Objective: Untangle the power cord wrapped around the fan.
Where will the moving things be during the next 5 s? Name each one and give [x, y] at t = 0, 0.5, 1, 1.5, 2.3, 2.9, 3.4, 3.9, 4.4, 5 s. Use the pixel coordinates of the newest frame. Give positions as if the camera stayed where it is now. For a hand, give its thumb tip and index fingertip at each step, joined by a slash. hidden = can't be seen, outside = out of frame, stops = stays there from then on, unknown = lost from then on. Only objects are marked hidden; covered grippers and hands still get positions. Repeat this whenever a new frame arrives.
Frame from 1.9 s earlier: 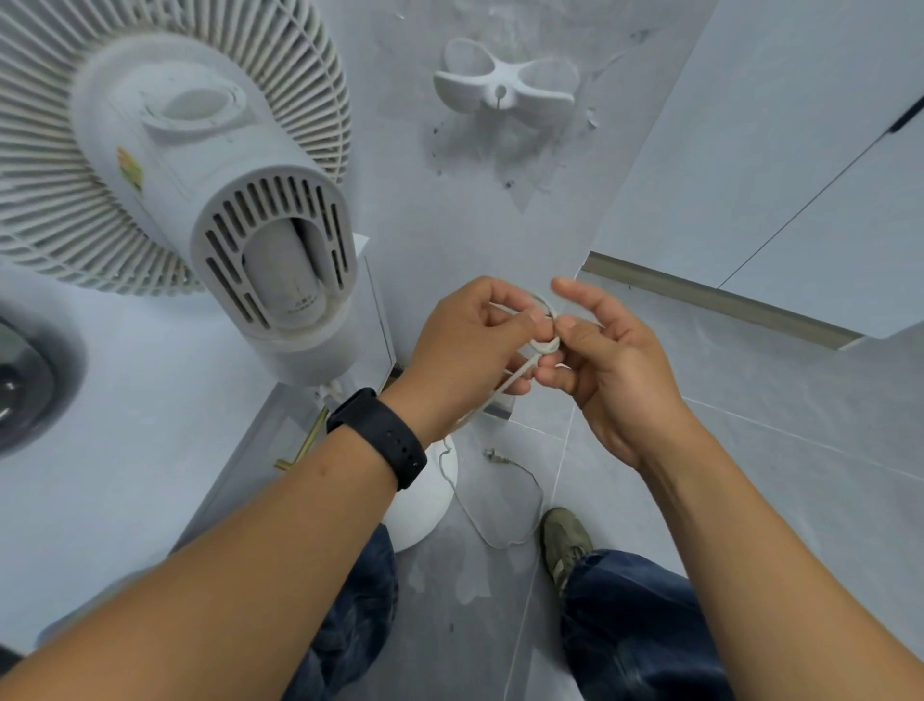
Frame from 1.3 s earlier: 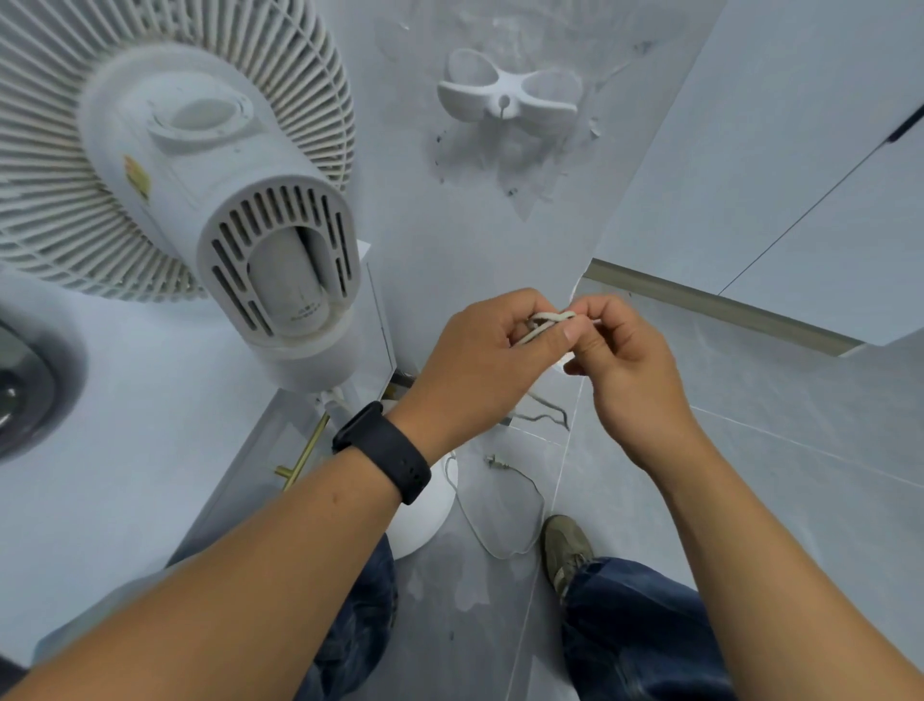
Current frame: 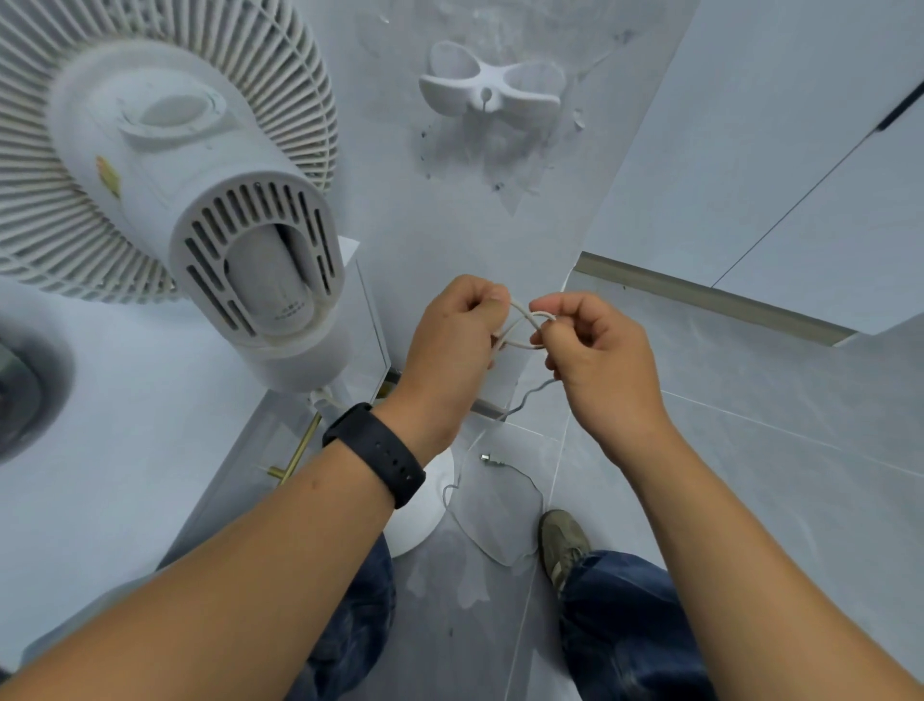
white power cord: [528, 321] [520, 335] [517, 351] [529, 315] [551, 328] [533, 322] [547, 328] [557, 313] [557, 304] [545, 309]
left hand: [499, 293]/[503, 314] [509, 273]/[502, 326] [521, 342]/[532, 346] [531, 313]/[522, 323] [530, 298]/[529, 345] [493, 274]/[510, 304] [538, 304]/[529, 351] [539, 327]/[523, 379] [481, 270]/[506, 303] [480, 267]/[503, 299]
right hand: [555, 327]/[533, 308] [537, 314]/[525, 320] [553, 318]/[542, 318] [558, 311]/[549, 304] [571, 310]/[559, 291] [556, 316]/[538, 337] [564, 320]/[548, 336] [579, 312]/[550, 316] [574, 323]/[553, 328] [574, 316]/[545, 315]

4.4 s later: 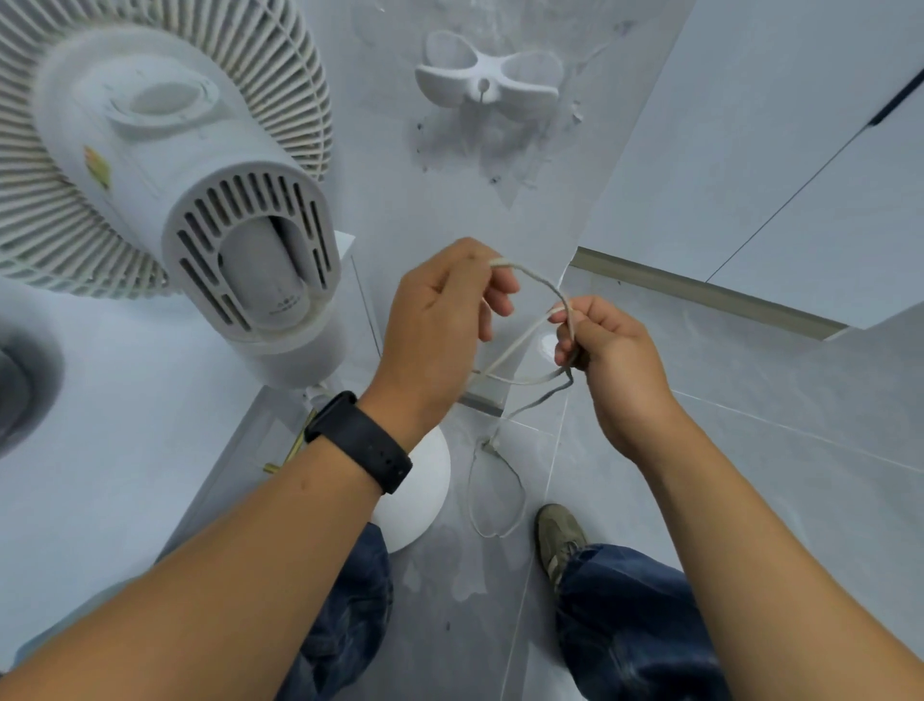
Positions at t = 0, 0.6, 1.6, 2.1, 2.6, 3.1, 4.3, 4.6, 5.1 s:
white power cord: [556, 299] [543, 304] [546, 324] [553, 319] [558, 311] [533, 327] [561, 299] [561, 417] [546, 322]
left hand: [479, 265]/[505, 298] [479, 262]/[502, 294] [546, 325]/[517, 370] [554, 327]/[538, 364] [499, 274]/[521, 318] [486, 337]/[519, 338] [482, 285]/[514, 299] [572, 360]/[554, 370] [460, 268]/[484, 288]
right hand: [572, 318]/[552, 323] [573, 311]/[543, 310] [552, 319]/[525, 319] [565, 314]/[538, 312] [576, 313]/[548, 310] [565, 318]/[540, 315] [574, 322]/[546, 325] [555, 324]/[530, 330] [576, 327]/[550, 330]

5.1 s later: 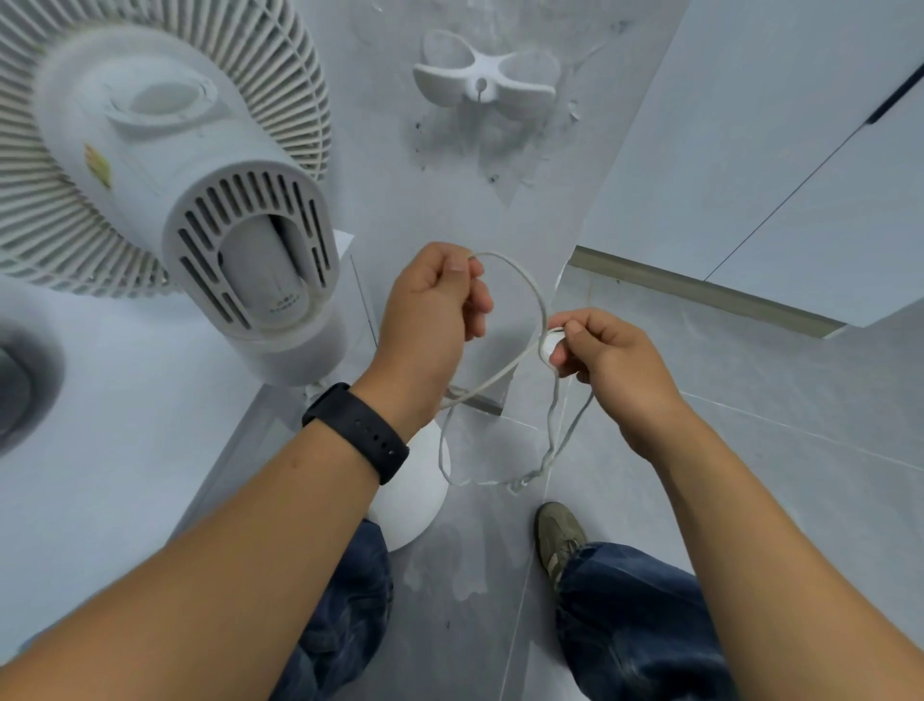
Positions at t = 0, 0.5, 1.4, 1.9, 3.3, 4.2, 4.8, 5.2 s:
white power cord: [541, 318] [532, 313] [531, 333] [549, 309] [549, 321] [596, 283] [593, 264] [549, 313]
left hand: [456, 265]/[479, 285] [439, 257]/[462, 269] [528, 313]/[524, 333] [523, 305]/[519, 354] [530, 318]/[531, 357] [540, 298]/[525, 348] [523, 290]/[514, 328] [535, 307]/[530, 341]
right hand: [572, 324]/[546, 326] [527, 367]/[524, 383] [536, 330]/[517, 354] [549, 338]/[539, 329] [557, 316]/[544, 338] [663, 265]/[634, 288] [677, 267]/[647, 282] [565, 306]/[547, 326]

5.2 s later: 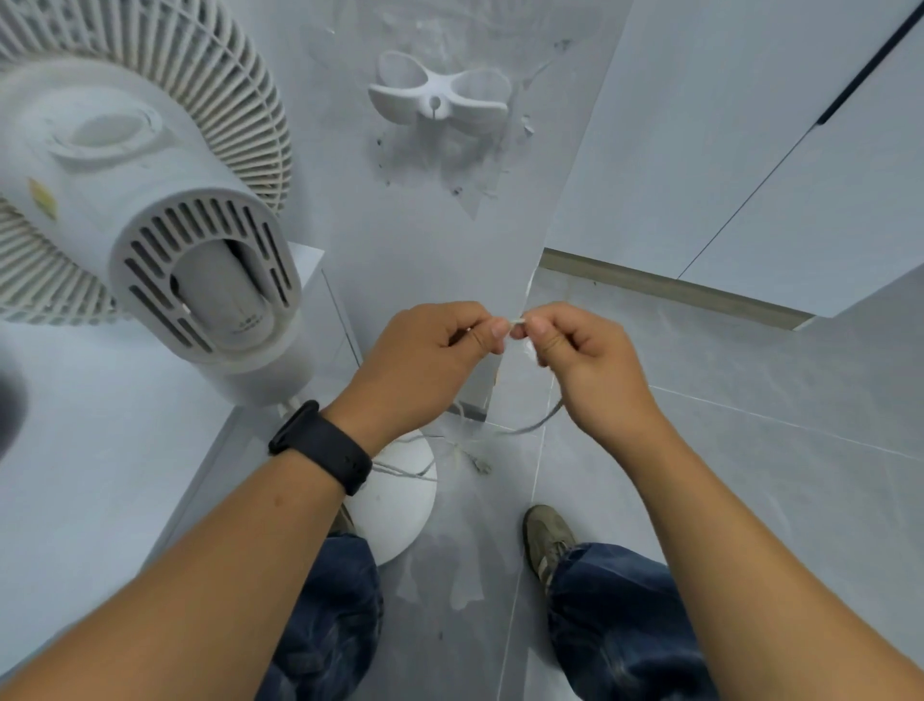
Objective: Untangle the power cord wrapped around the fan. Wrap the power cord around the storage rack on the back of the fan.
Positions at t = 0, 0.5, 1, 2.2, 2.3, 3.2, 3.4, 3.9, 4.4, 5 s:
white power cord: [515, 322] [511, 337] [515, 352] [510, 311] [510, 306] [498, 311] [512, 287] [545, 359] [514, 286] [392, 88]
left hand: [501, 317]/[499, 350] [499, 327]/[503, 357] [520, 348]/[514, 379] [493, 317]/[499, 339] [490, 316]/[505, 322] [470, 308]/[472, 323] [459, 307]/[446, 276] [517, 394]/[514, 432] [510, 284]/[505, 323] [340, 154]/[357, 159]
right hand: [532, 315]/[515, 335] [525, 325]/[515, 342] [518, 329]/[502, 345] [533, 307]/[522, 340] [534, 306]/[523, 330] [531, 323]/[524, 334] [546, 324]/[545, 356] [595, 265]/[582, 267] [523, 283]/[502, 260] [429, 68]/[426, 61]

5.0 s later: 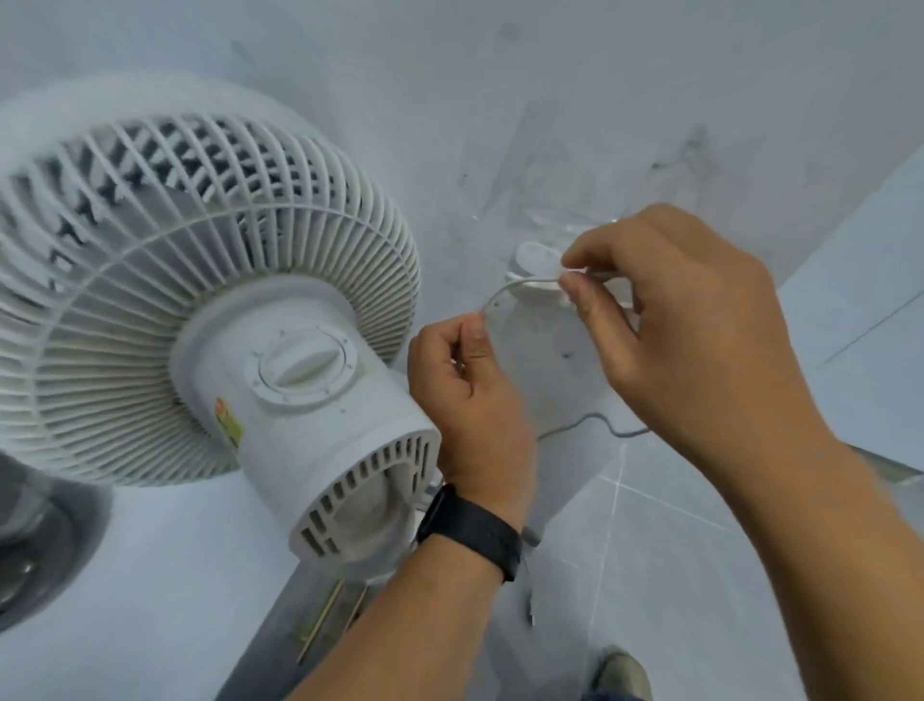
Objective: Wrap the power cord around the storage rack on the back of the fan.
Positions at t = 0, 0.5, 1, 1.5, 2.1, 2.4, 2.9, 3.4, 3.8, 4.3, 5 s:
white power cord: [531, 279] [545, 269] [590, 248] [583, 349] [552, 340] [555, 341] [510, 338] [510, 336] [536, 248] [575, 270] [631, 297]
left hand: [464, 324]/[481, 330] [458, 305]/[475, 325] [482, 310]/[498, 333] [522, 309]/[531, 332] [533, 330]/[549, 337] [564, 340]/[569, 379] [480, 302]/[499, 357] [466, 287]/[497, 300] [505, 277]/[530, 275] [535, 277]/[550, 276] [562, 342]/[596, 270]
right hand: [580, 275]/[576, 267] [610, 269]/[610, 269] [648, 264]/[645, 264] [600, 357]/[594, 360] [566, 333]/[555, 315] [586, 328]/[565, 308] [530, 312]/[528, 268] [536, 304]/[538, 287] [585, 296]/[568, 270] [581, 303]/[557, 306] [665, 320]/[657, 328]

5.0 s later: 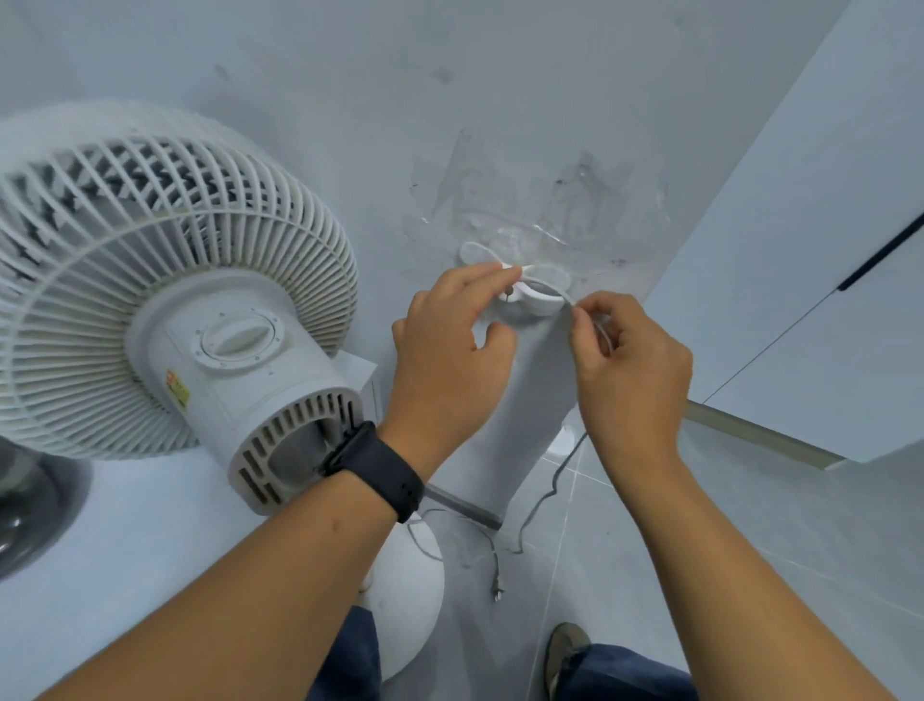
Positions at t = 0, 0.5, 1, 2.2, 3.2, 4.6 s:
white power cord: [556, 292] [553, 423] [498, 310] [455, 302] [486, 261] [509, 317]
left hand: [497, 328]/[527, 269] [495, 325]/[522, 268] [478, 318]/[493, 263] [417, 277]/[450, 302] [460, 252]/[488, 264] [482, 335]/[511, 257]
right hand: [585, 312]/[579, 319] [538, 325]/[533, 320] [492, 321]/[493, 359] [480, 293]/[478, 282] [456, 343]/[445, 339] [506, 361]/[490, 355]

